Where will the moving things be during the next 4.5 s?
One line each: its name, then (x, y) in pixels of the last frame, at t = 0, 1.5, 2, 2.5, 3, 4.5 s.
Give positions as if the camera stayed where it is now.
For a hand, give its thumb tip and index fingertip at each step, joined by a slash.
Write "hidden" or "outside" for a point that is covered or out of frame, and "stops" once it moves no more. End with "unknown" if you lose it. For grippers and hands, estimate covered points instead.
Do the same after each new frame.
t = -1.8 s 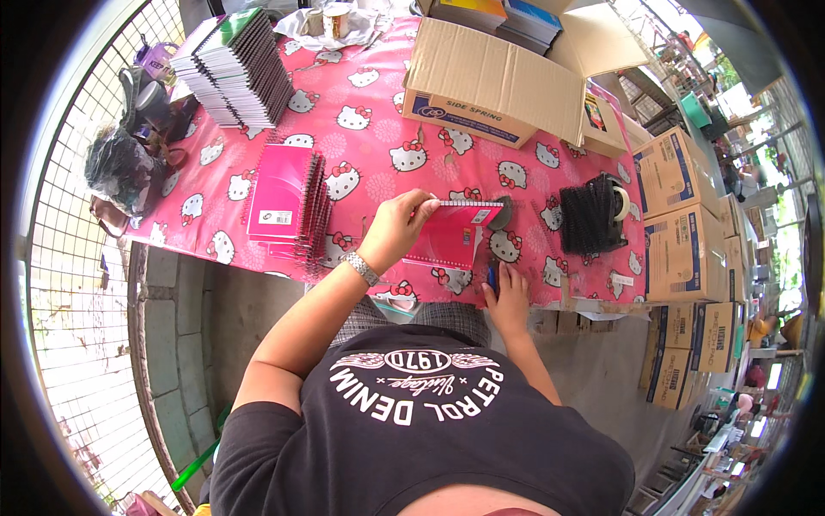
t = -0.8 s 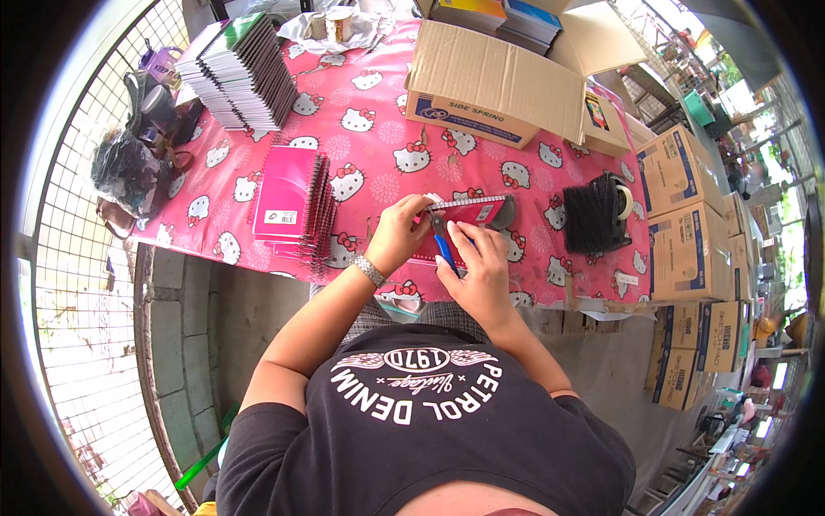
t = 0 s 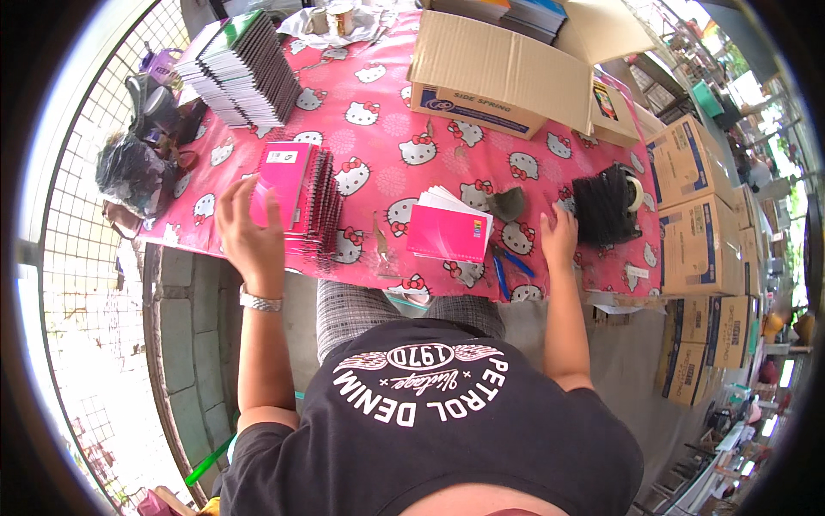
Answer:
dark green rubber pad: (508, 204) (508, 204) (508, 204) (508, 204) (508, 204) (487, 202)
pink notebook: (449, 233) (458, 221) (437, 219) (444, 219) (445, 220) (460, 226)
black spiral coil: hidden (529, 231) (489, 235) (502, 232) (493, 227) (472, 217)
left hand: (277, 199)/(260, 179) (448, 227)/(451, 224) (460, 223)/(466, 211) (462, 222)/(470, 212) (466, 230)/(478, 214) (449, 219)/(450, 197)
right hand: (537, 219)/(548, 207) (522, 229)/(515, 217) (492, 241)/(483, 221) (493, 231)/(492, 213) (489, 241)/(495, 211) (495, 220)/(477, 195)

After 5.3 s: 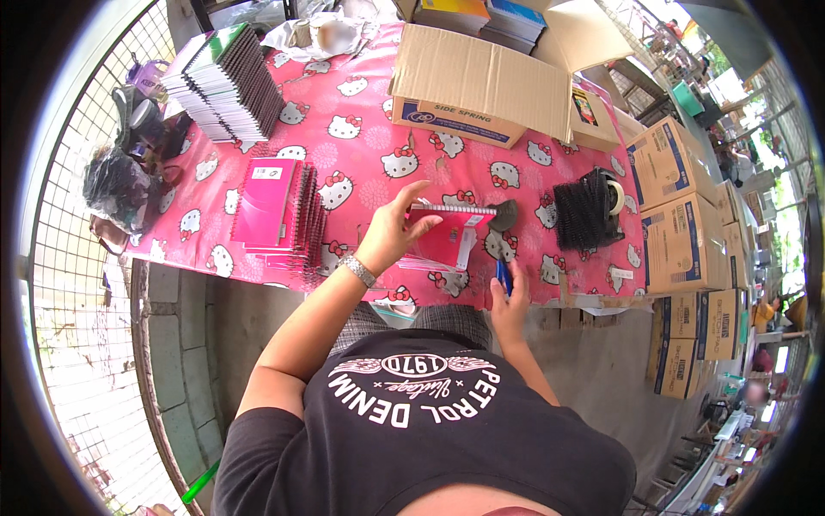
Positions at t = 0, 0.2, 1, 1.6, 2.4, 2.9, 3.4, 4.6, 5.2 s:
blue-handled pliers: (503, 272) (463, 255) (432, 256) (490, 277) stops
dark green rubber pad: (504, 215) (504, 215) (504, 215) (504, 215) (504, 215) (504, 215) (504, 215) (498, 216) (488, 226)
pink notebook: (445, 232) (444, 226) (446, 208) (267, 199) stops
black spiral coil: hidden hidden hidden hidden (545, 209) (458, 253) (498, 241) (453, 237) (451, 231)
left hand: (430, 215)/(425, 197) (427, 213)/(421, 194) (412, 215)/(416, 200) (332, 175)/(339, 149) (425, 251)/(432, 246) (445, 233)/(449, 220) (449, 235)/(450, 224) (445, 243)/(440, 227) (432, 237)/(435, 217)
right hand: (489, 284)/(510, 261) (458, 279)/(481, 242) (445, 265)/(436, 241) (531, 228)/(541, 222) (547, 217)/(551, 207) (465, 263)/(473, 229) (486, 235)/(482, 223) (506, 230)/(485, 204) (521, 235)/(484, 214)

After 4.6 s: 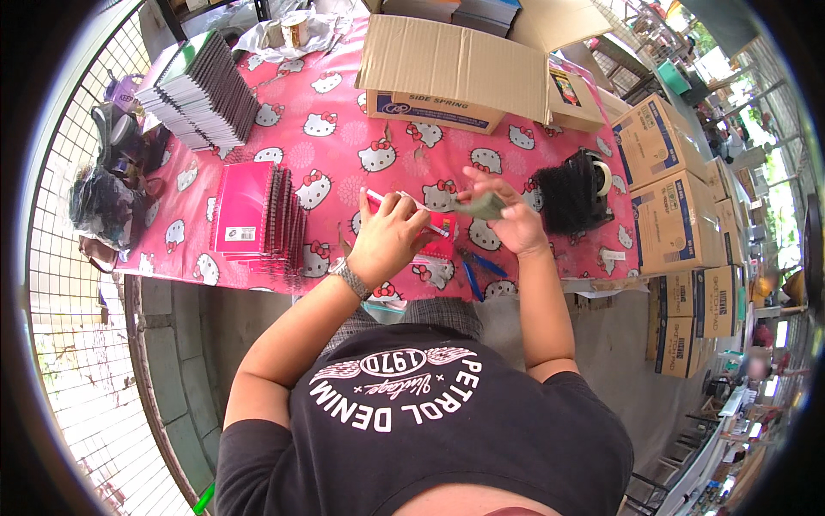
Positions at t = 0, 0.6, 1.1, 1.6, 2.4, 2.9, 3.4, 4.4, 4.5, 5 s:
blue-handled pliers: (474, 267) (474, 267) (474, 267) (474, 267) (423, 247) (401, 261) (475, 274) stops
dark green rubber pad: (481, 205) (469, 216) (438, 204) (427, 205) (477, 198) stops
pink notebook: (412, 226) (420, 234) (416, 230) (417, 234) (424, 218) (426, 203) (239, 203) stops
black spiral coil: (436, 228) (434, 223) (427, 220) (424, 221) (430, 198) (434, 192) (213, 199) hidden hidden hidden
black spiral coil: hidden hidden hidden hidden hidden hidden hidden (514, 204) (515, 211) (496, 225)
left hand: (429, 236)/(422, 219) (414, 230)/(416, 209) (400, 220)/(402, 202) (398, 218)/(399, 200) (398, 210)/(390, 202) (396, 222)/(394, 211) (209, 225)/(204, 217) (417, 245)/(424, 239) (421, 238)/(429, 232) (416, 231)/(426, 219)
right hand: (490, 219)/(468, 192) (505, 223)/(465, 203) (446, 221)/(425, 199) (441, 219)/(417, 196) (428, 259)/(442, 225) (414, 257)/(415, 228) (491, 251)/(501, 236) (491, 224)/(485, 210) (479, 231)/(473, 217) (442, 257)/(447, 244)

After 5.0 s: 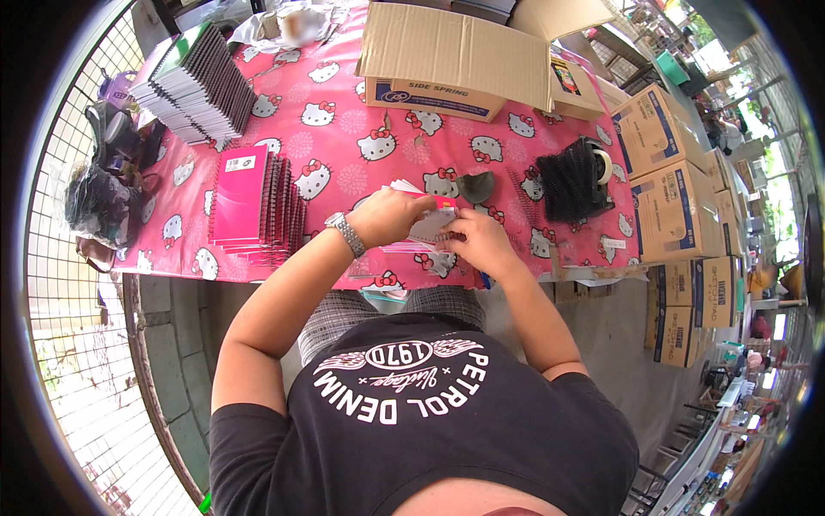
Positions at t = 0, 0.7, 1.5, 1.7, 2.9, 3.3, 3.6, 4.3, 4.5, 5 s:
dark green rubber pad: (476, 187) (476, 187) (476, 187) (476, 187) (476, 187) (476, 187) (476, 187) (475, 216) (486, 220) (479, 204)
black spiral coil: (496, 213) (462, 209) (478, 220) (467, 215) (469, 220) (455, 213) hidden hidden hidden hidden
left hand: (416, 220)/(426, 208) (427, 206)/(433, 195) (438, 211)/(436, 201) (435, 215)/(442, 202) (445, 219)/(438, 203) (438, 224)/(441, 210) (429, 228)/(432, 212) (426, 234)/(424, 213) (431, 235)/(430, 213) (424, 231)/(426, 206)
right hand: (443, 246)/(448, 233) (451, 227)/(460, 199) (469, 210)/(458, 196) (464, 219)/(455, 206) (465, 221)/(463, 209) (459, 233)/(458, 215) (450, 235)/(452, 213) (486, 237)/(456, 210) (490, 240)/(465, 217) (458, 231)/(441, 208)

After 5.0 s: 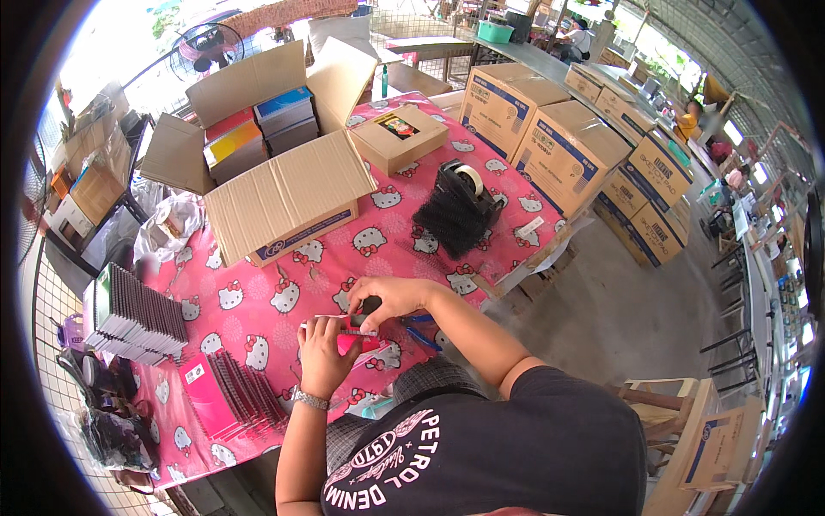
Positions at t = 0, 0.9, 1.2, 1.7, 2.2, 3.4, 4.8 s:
blue-handled pliers: (418, 330) (418, 330) (418, 330) (416, 315) (330, 355) (374, 357) (374, 357)
dark green rubber pad: (367, 307) (343, 314) (370, 271) (368, 286) stops
pink notebook: (351, 338) (350, 340) (350, 327) (345, 319) (348, 311) (211, 396) (211, 396)
pink notebook: hidden hidden hidden (351, 347) hidden (346, 338) (345, 327)
black spiral coil: hidden (348, 325) (340, 309) (332, 302) (339, 306) hidden hidden
black spiral coil: hidden hidden hidden hidden hidden (422, 238) (412, 280)
left hand: (357, 344)/(344, 326) (327, 333)/(324, 321) (323, 324)/(317, 316) (322, 323)/(314, 318) (322, 335)/(318, 323) (364, 361)/(361, 345) (353, 346)/(365, 326)
right hand: (372, 333)/(352, 323) (348, 324)/(330, 316) (361, 281)/(363, 259) (415, 321)/(416, 302) (346, 350)/(336, 329) (431, 248)/(424, 236) (405, 299)/(395, 287)

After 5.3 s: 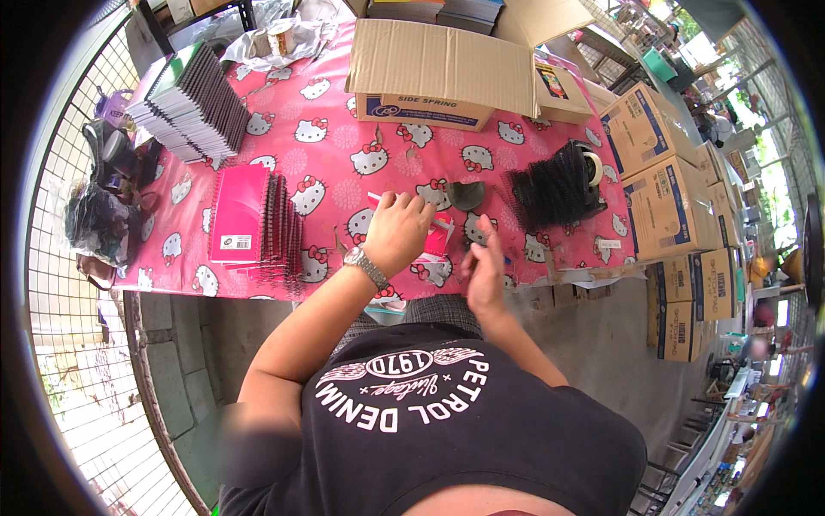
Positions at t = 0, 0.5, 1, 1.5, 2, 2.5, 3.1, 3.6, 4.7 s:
blue-handled pliers: (471, 261) (471, 261) (471, 261) (471, 261) (471, 261) (471, 261) (471, 261) (471, 261) (397, 251)
dark green rubber pad: (467, 195) (467, 195) (467, 195) (460, 192) (477, 227) (450, 215) (434, 210) (460, 187) (460, 187)
black spiral coil: (477, 239) (462, 225) (452, 225) (447, 229) (443, 233) (438, 223) (429, 224) (428, 200) (422, 199)
left hand: (421, 226)/(425, 210) (425, 226)/(431, 212) (427, 225)/(436, 216) (430, 236)/(434, 222) (430, 244)/(429, 221) (411, 225)/(414, 206) (411, 227)/(412, 207) (400, 206)/(397, 194) (386, 217)/(388, 204)
right hand: (476, 245)/(483, 217) (455, 225)/(449, 209) (454, 228)/(454, 204) (457, 197)/(467, 184) (501, 231)/(472, 220) (462, 221)/(441, 214) (438, 221)/(427, 211) (465, 207)/(483, 183) (402, 252)/(404, 231)

